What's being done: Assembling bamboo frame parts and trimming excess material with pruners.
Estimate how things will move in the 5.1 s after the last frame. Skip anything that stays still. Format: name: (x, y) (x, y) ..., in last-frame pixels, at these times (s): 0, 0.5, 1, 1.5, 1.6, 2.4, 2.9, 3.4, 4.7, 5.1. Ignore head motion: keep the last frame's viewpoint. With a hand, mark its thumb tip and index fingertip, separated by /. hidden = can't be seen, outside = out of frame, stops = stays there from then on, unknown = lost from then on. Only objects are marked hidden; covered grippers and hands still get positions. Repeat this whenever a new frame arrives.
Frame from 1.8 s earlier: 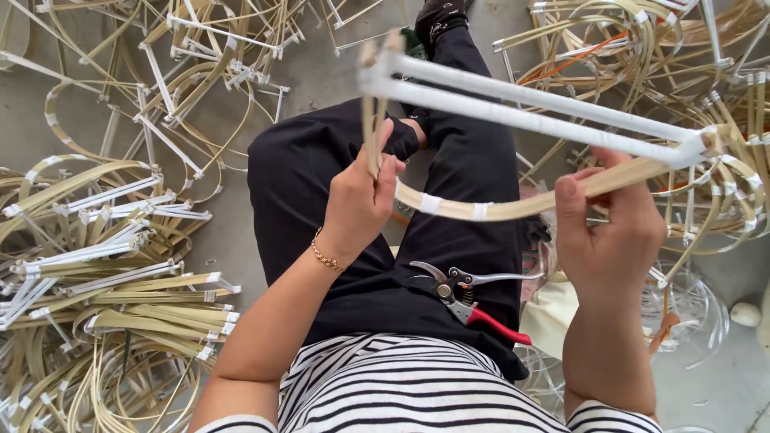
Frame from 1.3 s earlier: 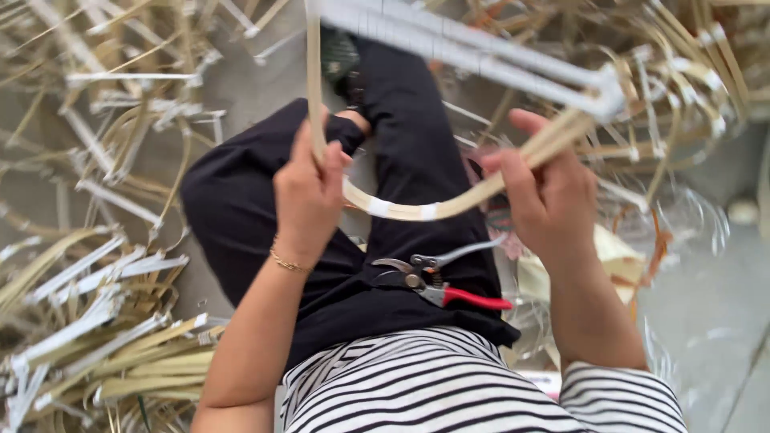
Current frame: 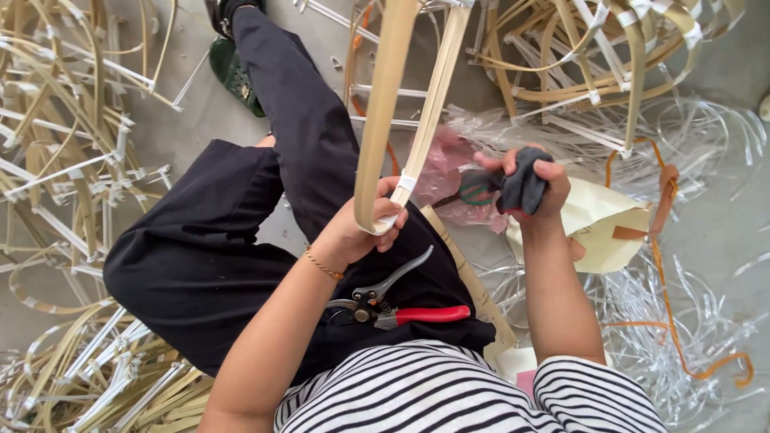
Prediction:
U-shaped bamboo frame with white crossbars: (409, 96) (460, 130) (454, 131) (443, 130) (455, 135) (517, 169) (500, 156) (457, 137) (402, 157) (397, 193)
dark gray cloth: (525, 183) (466, 98) (428, 143) (423, 132) (468, 77) (438, 157) (484, 104) hidden (433, 167) (433, 187)
left hand: (397, 205)/(411, 185) (395, 217)/(408, 190) (390, 219)/(405, 192) (391, 217)/(404, 189) (393, 221)/(408, 196) (425, 225)/(442, 205) (408, 216)/(421, 182) (405, 211)/(418, 181) (411, 198)/(424, 175) (419, 208)/(430, 185)
right hand: (537, 169)/(514, 158) (465, 113)/(458, 83) (423, 168)/(413, 130) (425, 162)/(413, 130) (452, 127)/(465, 71) (446, 171)/(438, 150) (493, 125)/(484, 90) (434, 204)/(422, 176) (437, 178)/(423, 149) (436, 196)/(420, 171)

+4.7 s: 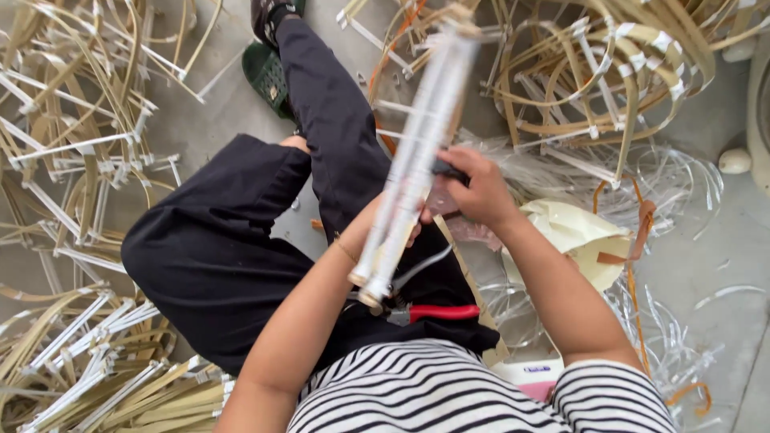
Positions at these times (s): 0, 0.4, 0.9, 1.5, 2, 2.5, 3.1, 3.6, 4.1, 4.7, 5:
U-shaped bamboo frame with white crossbars: (415, 162) (407, 194) (292, 139) (316, 220) (299, 252) (284, 264) (273, 331) (261, 357) (262, 353) (236, 314) (260, 362)
red-handled pruning shears: (403, 308) (403, 308) (403, 308) (403, 308) (403, 308) (403, 308) (403, 308) (403, 308) (403, 308) (403, 308) (446, 254)
dark gray cloth: (448, 168) (447, 185) (464, 184) hidden hidden hidden hidden hidden hidden hidden hidden
left hand: (421, 200)/(432, 181) (427, 209)/(437, 191) (347, 163)/(351, 160) (240, 240)/(189, 210) (192, 227)/(151, 207) (183, 233)/(166, 207) (291, 307)/(291, 269) (313, 363)/(293, 362) (321, 373)/(313, 362) (239, 247)/(228, 214) (233, 244)/(246, 237)
right hand: (448, 180)/(440, 152) (448, 194)/(436, 171) (474, 161)/(490, 119) (380, 196)/(367, 183) (358, 244)/(346, 203) (336, 291)/(324, 249) (358, 256)/(368, 281) (361, 310)/(387, 332) (362, 350)/(394, 357) (462, 299)/(425, 232) (500, 270)/(473, 243)

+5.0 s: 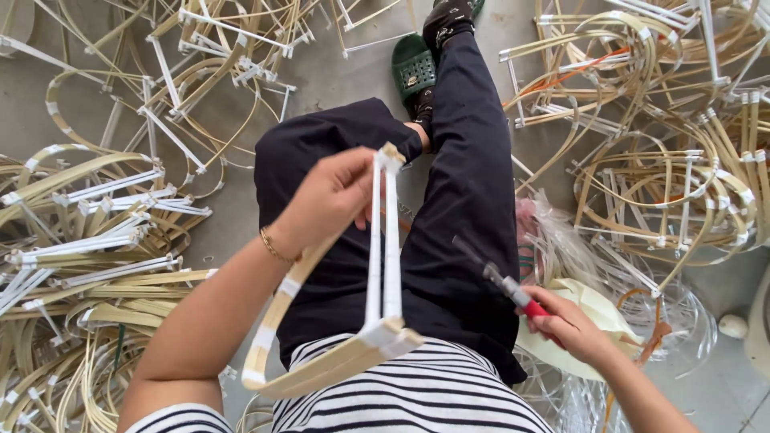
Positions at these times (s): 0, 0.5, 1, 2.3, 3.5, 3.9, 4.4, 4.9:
U-shaped bamboo frame with white crossbars: (337, 289) (362, 352) (376, 353) (354, 304) (369, 344) (367, 324) (145, 83) hidden
red-handled pruning shears: (511, 289) (488, 283) (479, 281) (456, 198) (480, 278) (460, 270) (456, 314) (463, 300)
left hand: (380, 174)/(391, 175) (417, 244)/(431, 238) (420, 265)/(432, 263) (396, 217)/(410, 210) (425, 244)/(419, 266) (416, 237)/(406, 257) (155, 54)/(184, 61) (299, 129)/(289, 116)
right hand: (531, 329)/(517, 294) (482, 330)/(472, 258) (476, 332)/(472, 261) (439, 250)/(430, 203) (477, 324)/(470, 256) (454, 298)/(453, 260) (480, 338)/(480, 282) (539, 167)/(548, 153)

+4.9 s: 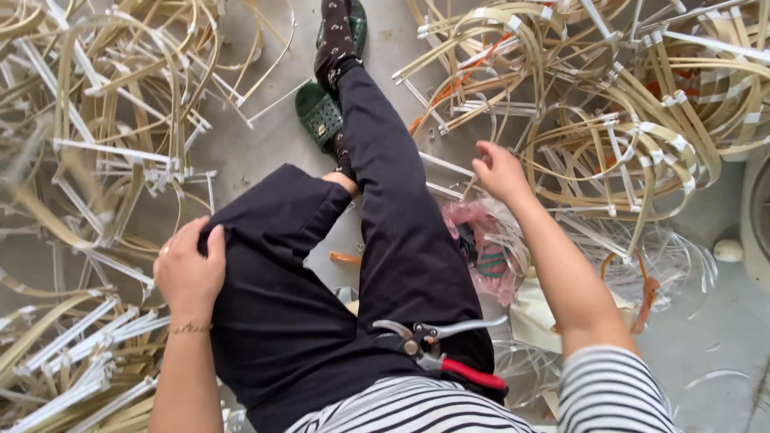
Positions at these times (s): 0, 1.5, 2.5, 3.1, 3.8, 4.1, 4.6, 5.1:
U-shaped bamboo frame with white crossbars: (457, 162) (373, 257) (362, 242) (327, 328) (348, 405) (347, 398) (342, 405) (351, 388)
red-handled pruning shears: (430, 351) (430, 351) (430, 351) (454, 322) (442, 276) (435, 278) (425, 307) (419, 297)
left hand: (218, 228)/(205, 218) (264, 279)/(281, 305) (275, 248)/(275, 222) (276, 239)/(297, 232) (344, 293)/(359, 275) (347, 285)/(359, 278) (344, 290)/(363, 289) (359, 284)/(369, 293)
right hand: (475, 163)/(479, 145) (441, 236)/(411, 223) (402, 309)/(392, 264) (486, 341)/(466, 287) (432, 342)/(424, 322) (426, 347)/(420, 324) (444, 355)/(406, 286) (432, 333)/(408, 285)

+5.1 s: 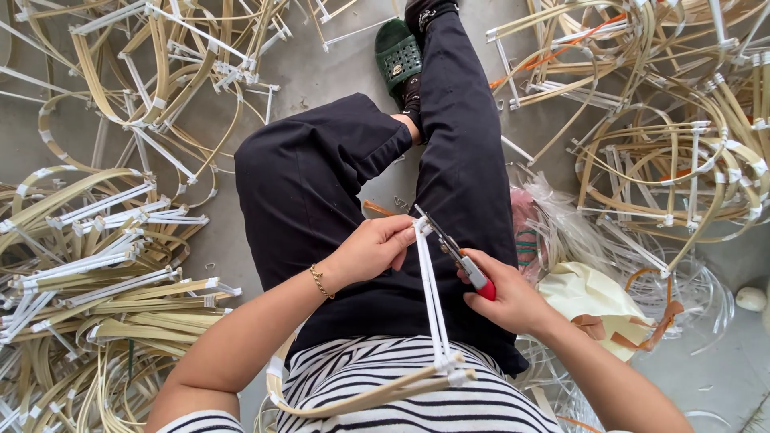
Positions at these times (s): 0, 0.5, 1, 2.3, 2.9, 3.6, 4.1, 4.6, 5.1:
U-shaped bamboo frame with white crossbars: (367, 331) (357, 284) (339, 307) (344, 316) (362, 351) (349, 342) (363, 340) (236, 219) outside
red-handled pruning shears: (464, 262) (488, 202) (448, 195) (505, 264) (485, 269) (480, 274) (471, 271) (471, 293) (461, 305)
left hand: (416, 230)/(419, 243) (350, 182)/(361, 169) (405, 253)/(418, 225) (397, 226)/(409, 237) (419, 241)/(436, 227) (413, 240)/(429, 227) (422, 244)/(433, 234) (288, 129)/(303, 144) (301, 129)/(290, 112)
right hand: (469, 300)/(457, 248) (469, 234)/(463, 212) (430, 244)/(421, 207) (527, 294)/(522, 246) (483, 311)/(478, 281) (483, 322)/(468, 251) (471, 308)/(462, 248) (490, 315)/(478, 261) (534, 174)/(535, 158)

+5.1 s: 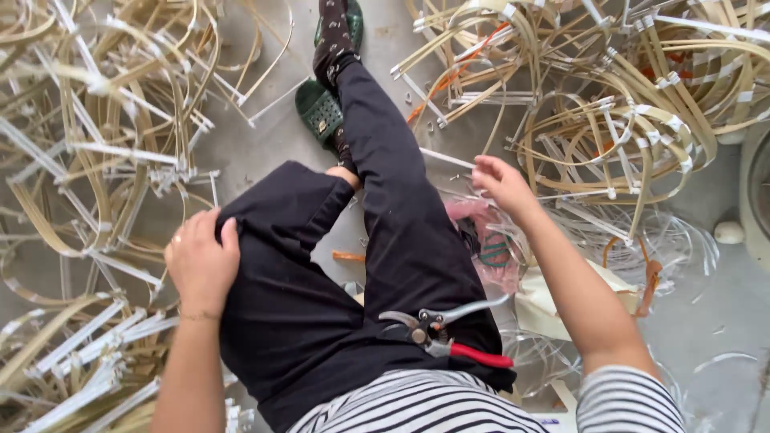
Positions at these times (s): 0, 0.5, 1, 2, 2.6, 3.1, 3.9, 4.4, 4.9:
U-shaped bamboo frame with white crossbars: (469, 126) (437, 135) (370, 192) (387, 236) (452, 275) (509, 245) (499, 179) (529, 220) (517, 207)
dark gray cloth: (469, 237) (469, 237) (469, 237) (469, 237) (469, 237) (469, 237) (501, 249) (534, 177) (511, 183)
left hand: (231, 222)/(216, 210) (224, 233)/(216, 229) (314, 231)/(314, 207) (268, 289)/(243, 270) (329, 315)/(307, 298) (423, 268)/(432, 256) (448, 251)/(450, 240) (443, 259)/(454, 238) (443, 254)/(456, 240)
right hand: (471, 182)/(468, 166) (460, 141)/(462, 138) (424, 283)/(394, 278) (412, 261)/(405, 230) (423, 248)/(421, 223) (510, 215)/(512, 200) (506, 253)/(513, 242) (521, 194)/(519, 181) (503, 203)/(510, 183)

